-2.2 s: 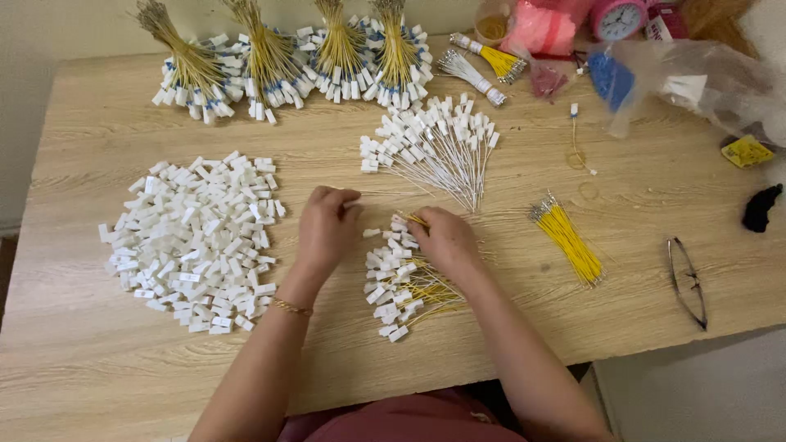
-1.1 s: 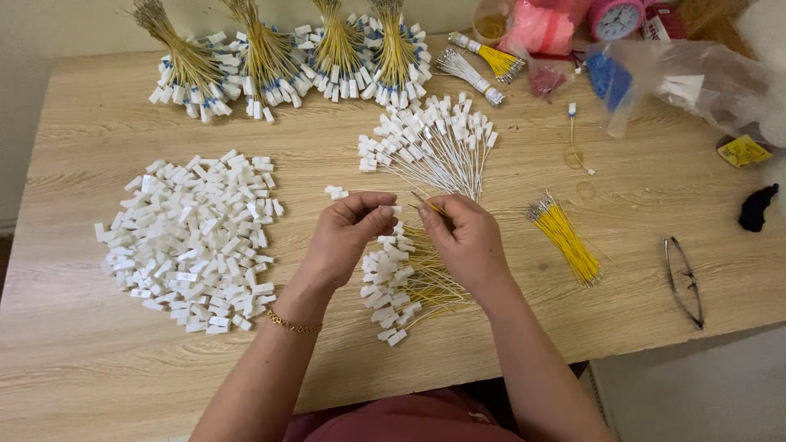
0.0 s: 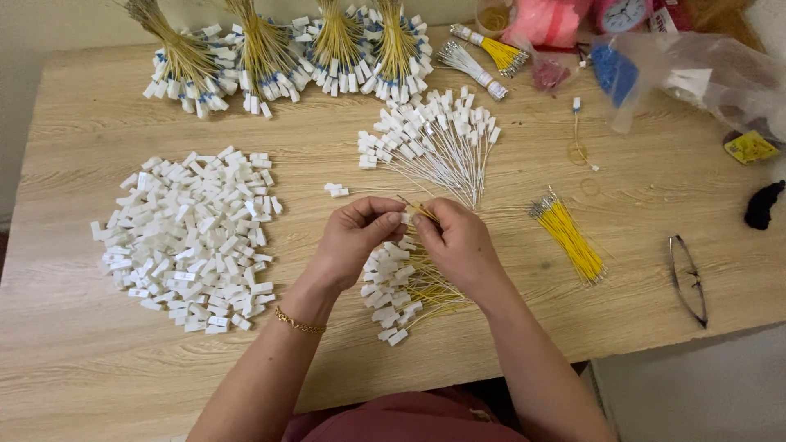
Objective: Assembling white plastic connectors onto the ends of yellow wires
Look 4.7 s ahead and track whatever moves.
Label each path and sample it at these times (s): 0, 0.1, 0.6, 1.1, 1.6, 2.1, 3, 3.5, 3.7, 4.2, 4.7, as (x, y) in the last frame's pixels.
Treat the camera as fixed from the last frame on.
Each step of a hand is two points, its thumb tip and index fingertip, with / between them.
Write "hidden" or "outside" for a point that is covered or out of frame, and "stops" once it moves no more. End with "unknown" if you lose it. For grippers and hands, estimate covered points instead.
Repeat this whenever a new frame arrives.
small bunch of yellow wires: (425, 212) (425, 216) (418, 223) (427, 215) (434, 215) (439, 216) (442, 216) (446, 214) (444, 218) stops
white plastic connector: (332, 187) (332, 187) hidden hidden hidden (403, 208) (413, 213) (416, 210) (414, 213) (400, 214) (409, 218)
left hand: (397, 214)/(400, 206) (397, 218)/(401, 211) (337, 196)/(334, 182) (332, 197)/(336, 184) (341, 194)/(348, 181) (401, 206)/(404, 201) (404, 203)/(408, 202) (411, 209)/(413, 205) (409, 210)/(409, 198) (402, 215)/(402, 198) (408, 217)/(409, 200)
right hand: (417, 223)/(421, 228) (419, 223)/(421, 229) (419, 236)/(420, 243) (418, 219)/(420, 219) (423, 215)/(419, 216) (418, 210)/(416, 219) (424, 208)/(421, 218) (424, 210)/(424, 214) (423, 217)/(424, 217) (427, 222)/(430, 217) (421, 221)/(422, 219)

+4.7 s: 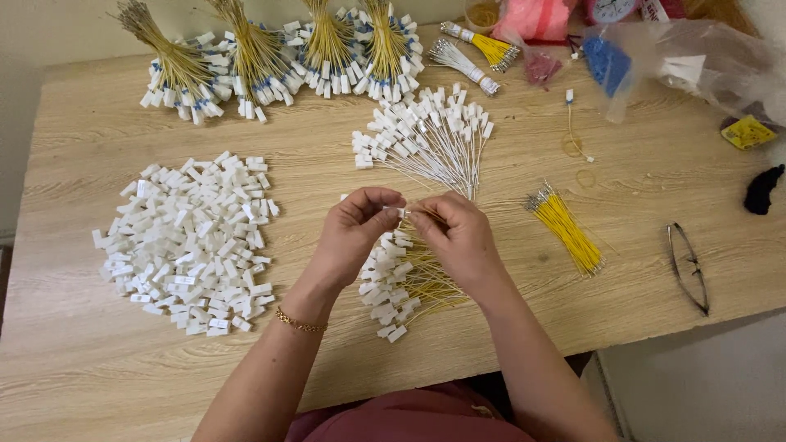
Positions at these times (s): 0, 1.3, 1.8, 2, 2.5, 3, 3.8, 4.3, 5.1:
small bunch of yellow wires: (434, 216) (423, 213) (424, 211) (417, 208) (428, 211) (433, 211) (432, 215) (425, 211) (425, 216)
white plastic connector: (343, 196) (349, 197) (351, 190) (361, 191) (382, 200) (404, 209) (397, 210) (396, 213) (405, 218)
left hand: (398, 212)/(398, 195) (346, 204)/(345, 182) (349, 202)/(348, 187) (366, 199)/(371, 184) (394, 202)/(398, 198) (400, 205)/(400, 193) (395, 207)/(397, 194) (395, 209)/(396, 197) (403, 217)/(405, 208)

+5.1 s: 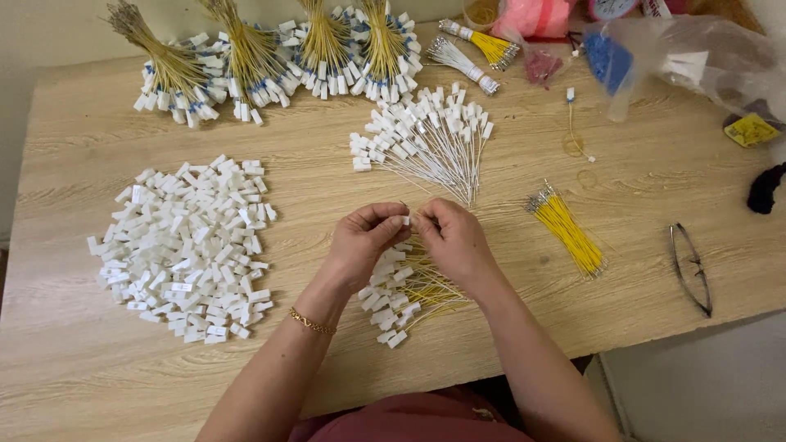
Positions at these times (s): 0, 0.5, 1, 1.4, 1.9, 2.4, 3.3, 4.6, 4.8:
small bunch of yellow wires: (424, 217) (431, 211) (428, 201) (412, 224) (434, 206) (436, 211) (435, 217) (430, 228) (431, 229)
white plastic connector: (403, 220) (400, 192) (402, 191) (391, 214) hidden hidden hidden hidden hidden
white plastic connector: hidden hidden hidden hidden hidden hidden (370, 205) (400, 220) (404, 222)
left hand: (401, 219)/(403, 209) (378, 163)/(379, 160) (379, 166)/(379, 166) (373, 173)/(374, 167) (376, 182)/(386, 176) (367, 223)/(365, 207) (377, 215)/(382, 198) (391, 209)/(399, 210) (396, 209)/(404, 211)
right hand: (417, 221)/(418, 226) (423, 215)/(421, 213) (418, 208)/(419, 205) (403, 230)/(403, 225) (417, 208)/(415, 202) (426, 211)/(423, 210) (422, 218)/(423, 215) (422, 231)/(421, 227) (422, 227)/(423, 228)

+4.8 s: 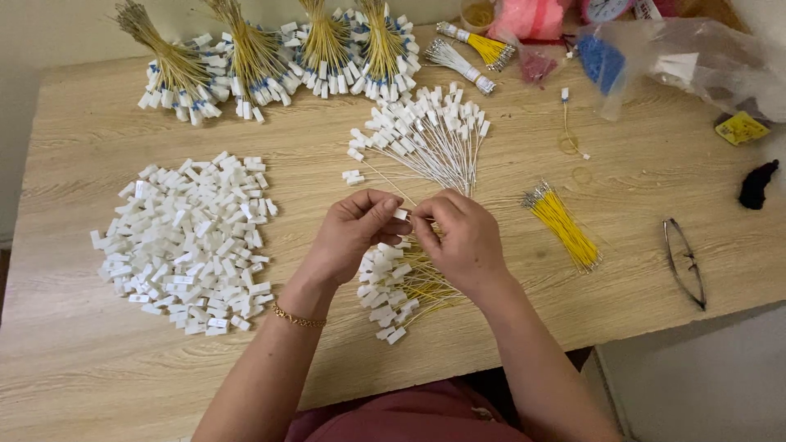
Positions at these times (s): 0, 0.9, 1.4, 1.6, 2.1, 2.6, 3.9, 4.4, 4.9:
thick bunch of yellow wires: hidden hidden (552, 203) (553, 202) (593, 184) (616, 186) (618, 186) (505, 181) (439, 201)
white plastic connector: (350, 174) (354, 169) (350, 174) (350, 164) (331, 154) hidden hidden (395, 193) (395, 203)
left hand: (392, 201)/(400, 203) (356, 181)/(350, 166) (358, 183)/(355, 170) (360, 170)/(357, 157) (339, 152)/(336, 138) (348, 156)/(344, 142) (359, 163)/(356, 151) (404, 195)/(401, 175) (394, 204)/(395, 189)
right hand: (417, 217)/(419, 218) (528, 205)/(529, 197) (550, 210)/(559, 210) (559, 206)/(562, 208) (594, 192)/(596, 185) (609, 192)/(599, 193) (618, 174)/(605, 197) (485, 189)/(489, 203) (416, 210)/(420, 209)

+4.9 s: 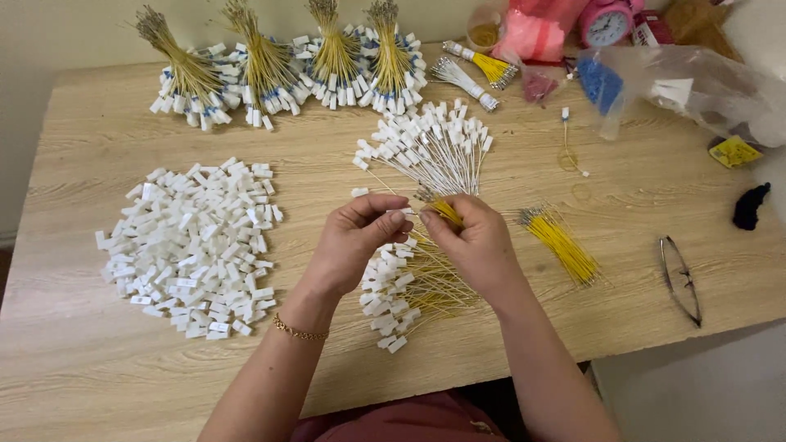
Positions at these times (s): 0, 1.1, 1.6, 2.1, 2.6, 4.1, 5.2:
thick bunch of yellow wires: (447, 212) (441, 216) (443, 205) (549, 171) (514, 194) (464, 216) (454, 219)
white plastic connector: (404, 212) (410, 219) (422, 233) (436, 249) (436, 249) (436, 249) hidden
left hand: (402, 213)/(403, 199) (403, 214)/(407, 207) (410, 219)/(409, 212) (405, 259)/(412, 238) (300, 215)/(303, 195) (364, 173)/(367, 162) (405, 221)/(413, 213)
right hand: (424, 220)/(428, 219) (425, 229)/(429, 225) (441, 212)/(437, 213) (539, 174)/(530, 179) (503, 197)/(497, 200) (443, 218)/(441, 223) (438, 226)/(437, 232)

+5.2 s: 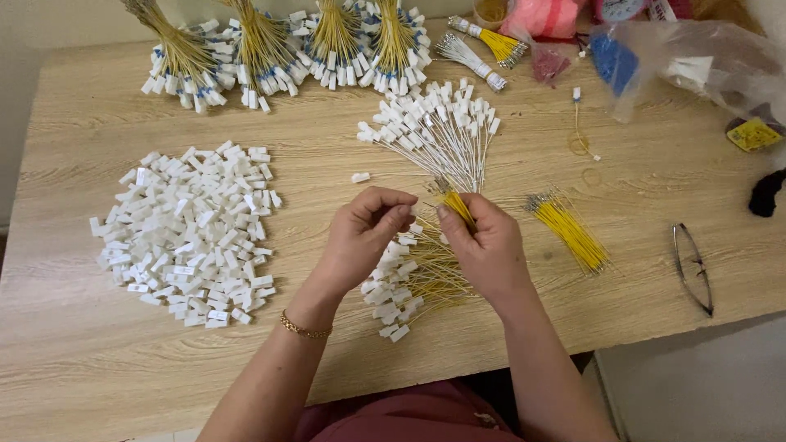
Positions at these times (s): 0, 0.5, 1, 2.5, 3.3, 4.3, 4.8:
thick bunch of yellow wires: (458, 206) (448, 208) (442, 212) (433, 209) (494, 180) (456, 201) (459, 196)
white plastic connector: (360, 177) (360, 177) (360, 177) (360, 177) (360, 177) (378, 183) (417, 207)
white plastic connector: (411, 210) (404, 210) (407, 211) (406, 207) (393, 217) hidden hidden
left hand: (407, 208)/(415, 199) (406, 217)/(407, 195) (409, 216)/(412, 198) (409, 213)/(414, 201) (396, 225)/(406, 208) (387, 193)/(391, 180) (417, 203)/(421, 201)
right hand: (442, 213)/(440, 220) (436, 211)/(438, 214) (427, 218)/(429, 223) (429, 220)/(430, 216) (483, 183)/(471, 189) (432, 209)/(437, 213) (441, 196)/(439, 206)

